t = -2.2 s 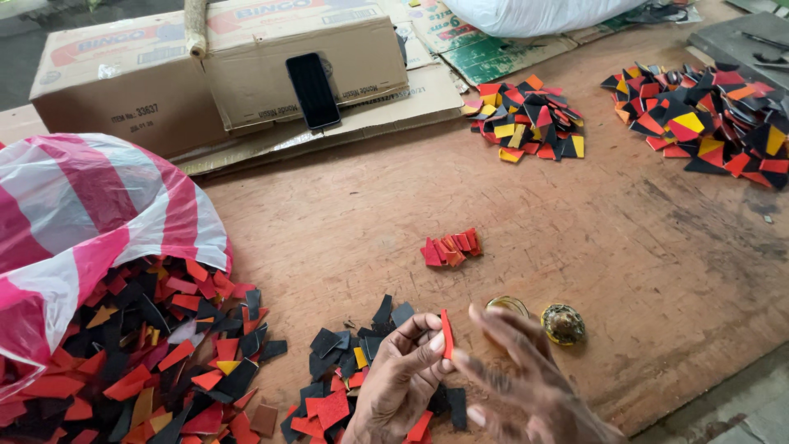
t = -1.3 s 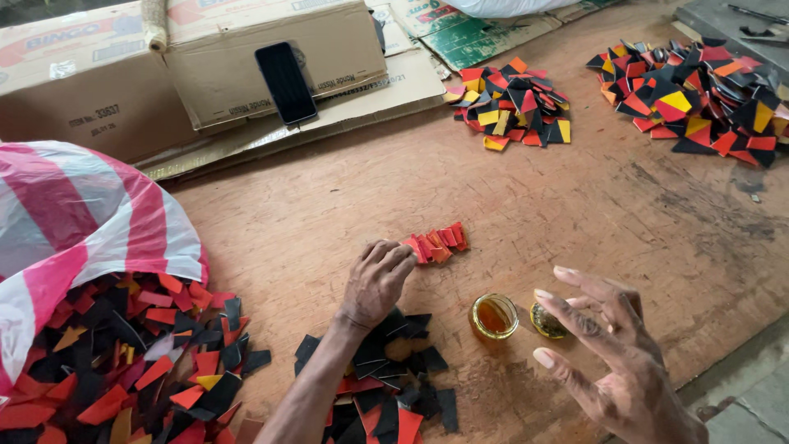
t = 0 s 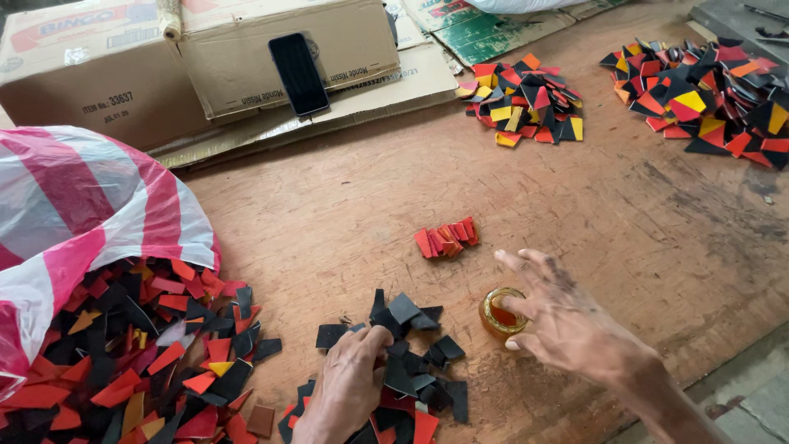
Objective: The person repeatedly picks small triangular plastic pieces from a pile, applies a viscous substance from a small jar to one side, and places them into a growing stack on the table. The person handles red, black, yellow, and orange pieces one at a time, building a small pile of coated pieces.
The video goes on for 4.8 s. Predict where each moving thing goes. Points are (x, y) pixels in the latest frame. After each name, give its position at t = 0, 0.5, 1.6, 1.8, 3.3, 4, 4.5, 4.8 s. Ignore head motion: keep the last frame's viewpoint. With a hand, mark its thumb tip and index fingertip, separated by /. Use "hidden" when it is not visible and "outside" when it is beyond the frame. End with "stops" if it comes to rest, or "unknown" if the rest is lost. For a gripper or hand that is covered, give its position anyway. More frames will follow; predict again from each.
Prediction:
yellow plastic piece: hidden hidden (432, 339) (436, 337) (412, 252) (421, 243) stops
left hand: (378, 370)/(384, 348) (386, 384)/(383, 365) (433, 342)/(435, 317) (434, 337)/(433, 320) (405, 265)/(410, 258) (420, 272)/(429, 258) (414, 428)/(416, 405) (408, 427)/(413, 378)
right hand: (508, 344)/(498, 300) (534, 353)/(530, 322) (481, 416)/(470, 337) (485, 413)/(474, 338) (514, 402)/(502, 352) (530, 364)/(521, 310) (517, 357)/(503, 308) (517, 354)/(507, 320)

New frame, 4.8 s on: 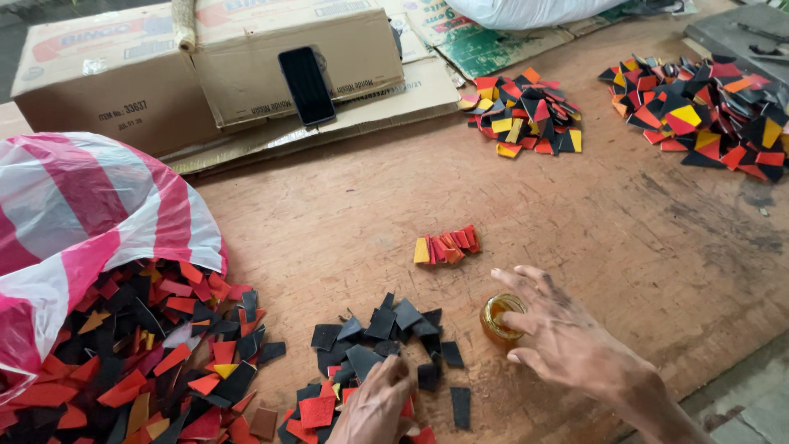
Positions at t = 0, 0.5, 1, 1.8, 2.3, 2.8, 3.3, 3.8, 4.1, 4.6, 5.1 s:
orange-red plastic piece: hidden (426, 368) (443, 372) (422, 362) (426, 363) (430, 355) (420, 257) stops
left hand: (410, 432)/(417, 383) (421, 372)/(416, 354) (436, 372)/(436, 359) (420, 364)/(425, 344) (423, 358)/(422, 342) (425, 357)/(425, 340) (415, 266)/(422, 258) (411, 277)/(417, 261) (392, 390)/(390, 386) (354, 368)/(346, 358) (359, 386)/(348, 362)
right hand: (520, 361)/(510, 326) (549, 351)/(547, 312) (466, 443)/(456, 352) outside/(453, 356) (458, 431)/(445, 371) (463, 431)/(443, 394) (527, 414)/(513, 354) (558, 379)/(552, 322) (532, 374)/(542, 287) (502, 361)/(519, 266) (518, 369)/(517, 275)

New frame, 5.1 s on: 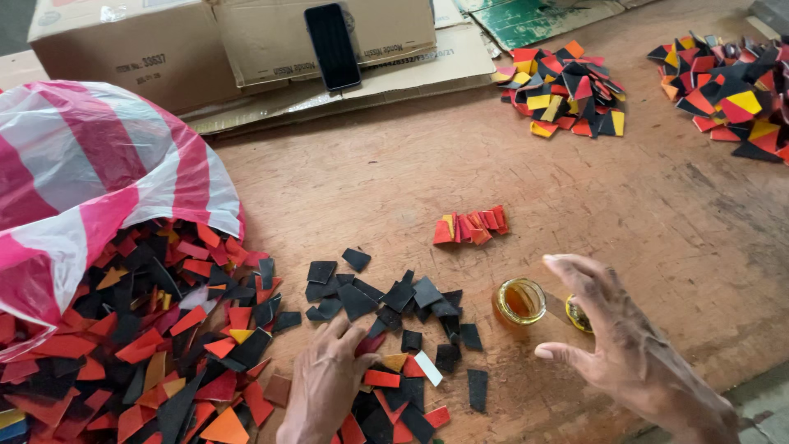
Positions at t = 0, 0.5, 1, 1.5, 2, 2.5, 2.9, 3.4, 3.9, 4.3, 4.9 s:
crimson plastic piece: hidden (378, 348) (390, 349) (441, 355) (442, 362) (411, 277) (432, 228) (440, 233) stops
small glass glue jar: (519, 303) (519, 303) (519, 303) (519, 303) (519, 303) (519, 303) (519, 303) (519, 303) (519, 303) (519, 303) (548, 342)
left hand: (373, 362)/(362, 337) (376, 354)/(364, 344) (385, 343)/(377, 335) (433, 360)/(431, 337) (433, 367)/(433, 340) (406, 287)/(405, 279) (428, 242)/(437, 235) (424, 257)/(436, 244) (370, 258)/(366, 229) (408, 303)/(400, 282) (434, 305)/(428, 293)
right hand: (537, 352)/(544, 258) (515, 341)/(510, 301) (552, 349)/(546, 315) (471, 430)/(462, 332) (475, 424)/(474, 346) (490, 434)/(474, 400) (540, 411)/(528, 358) (538, 354)/(532, 302) (534, 341)/(521, 297) (588, 349)/(605, 275) (542, 373)/(580, 279)

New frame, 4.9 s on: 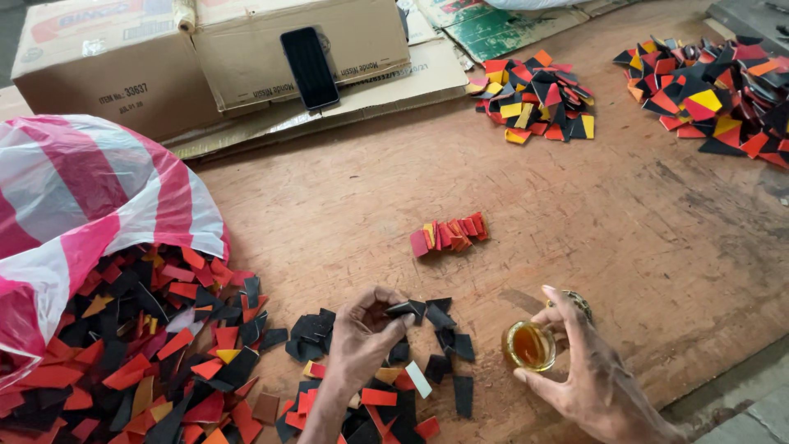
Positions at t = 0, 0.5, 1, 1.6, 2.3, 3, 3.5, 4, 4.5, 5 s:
black plastic piece: (399, 310) (461, 328) (472, 340) (462, 322) (504, 254) stops
black plastic piece: hidden hidden hidden hidden hidden hidden (428, 318) (461, 311) (476, 307) (488, 325)
left hand: (413, 317)/(406, 305) (449, 329)/(455, 307) (460, 340)/(468, 316) (449, 317)/(452, 299) (491, 277)/(499, 266) (436, 325)/(432, 306) (440, 324)/(435, 314) (455, 307)/(456, 301) (461, 337)/(457, 319) (487, 324)/(469, 301)
right hand: (523, 379)/(553, 283) (497, 427)/(489, 338) (491, 405)/(496, 328) (496, 426)/(478, 367) (584, 365)/(581, 315) (545, 385)/(532, 338) (537, 382)/(529, 349) (552, 396)/(543, 358) (572, 375)/(578, 329) (526, 396)/(517, 321)

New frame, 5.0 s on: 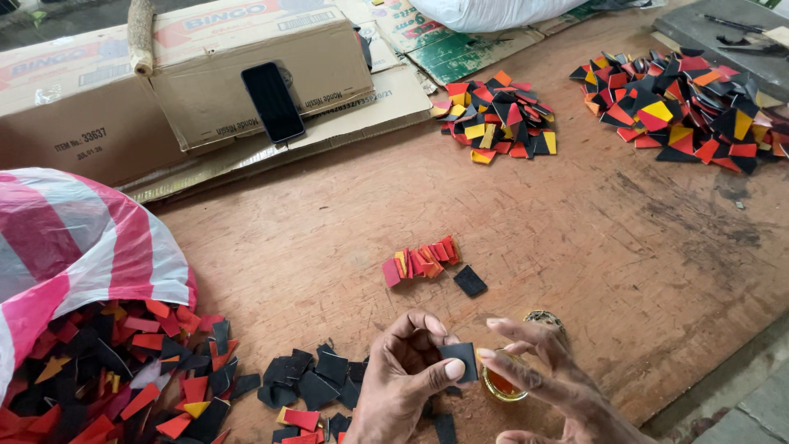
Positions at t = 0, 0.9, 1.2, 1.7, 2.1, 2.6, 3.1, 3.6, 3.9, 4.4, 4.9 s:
black plastic piece: (459, 361) (460, 370) (438, 321) (448, 328) (453, 344) (457, 359) (462, 380) (450, 352) (461, 307) (466, 280) (467, 282)
left hand: (456, 362)/(440, 336) (455, 365)/(445, 333) (441, 336)/(420, 307) (435, 323)/(438, 310) (441, 343)/(442, 325) (448, 354)/(441, 336) (457, 366)/(442, 344) (440, 343)/(427, 326) (450, 316)/(457, 309) (462, 303)/(471, 293) (444, 378)/(436, 345)
right hand: (501, 435)/(487, 356) (476, 401)/(472, 331) (486, 427)/(467, 387) (527, 414)/(520, 350) (520, 415)/(517, 376) (502, 427)/(502, 371) outside/(475, 372) (476, 437)/(461, 388) (542, 413)/(530, 362) (576, 397)/(571, 347) (529, 423)/(511, 366)

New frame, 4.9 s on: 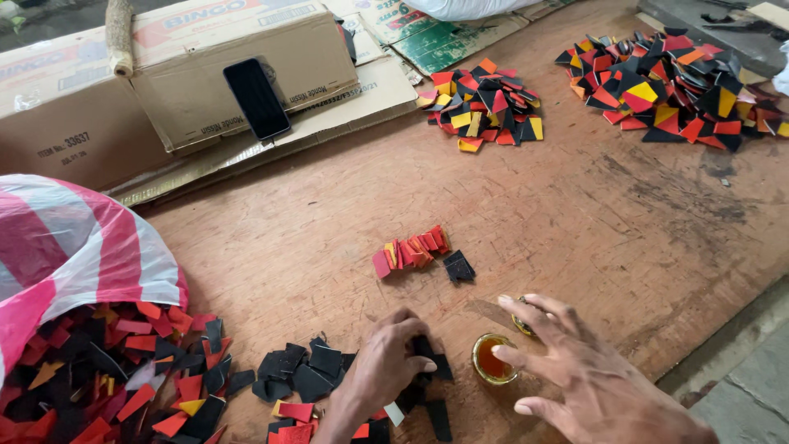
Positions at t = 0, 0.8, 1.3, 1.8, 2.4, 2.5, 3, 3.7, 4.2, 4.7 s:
pointed black plastic piece: hidden (401, 348) (416, 358) (436, 357) (447, 364) (444, 362) (444, 352) (445, 366) (444, 315) (436, 314)
left hand: (436, 367)/(428, 335) (418, 359)/(422, 344) (414, 343)/(407, 334) (434, 362)/(424, 338) (438, 368)/(440, 338) (435, 366)/(437, 336) (435, 360)/(439, 333) (441, 371)/(439, 368) (431, 330)/(432, 319) (430, 322)/(424, 297)
right hand: (520, 407)/(501, 352) (530, 412)/(513, 369) (536, 385)/(534, 326) (511, 416)/(506, 335) (477, 443)/(468, 359) (482, 443)/(454, 391) (470, 434)/(464, 385) (513, 356)/(519, 285) (511, 312)/(522, 252) (605, 243)/(613, 181)

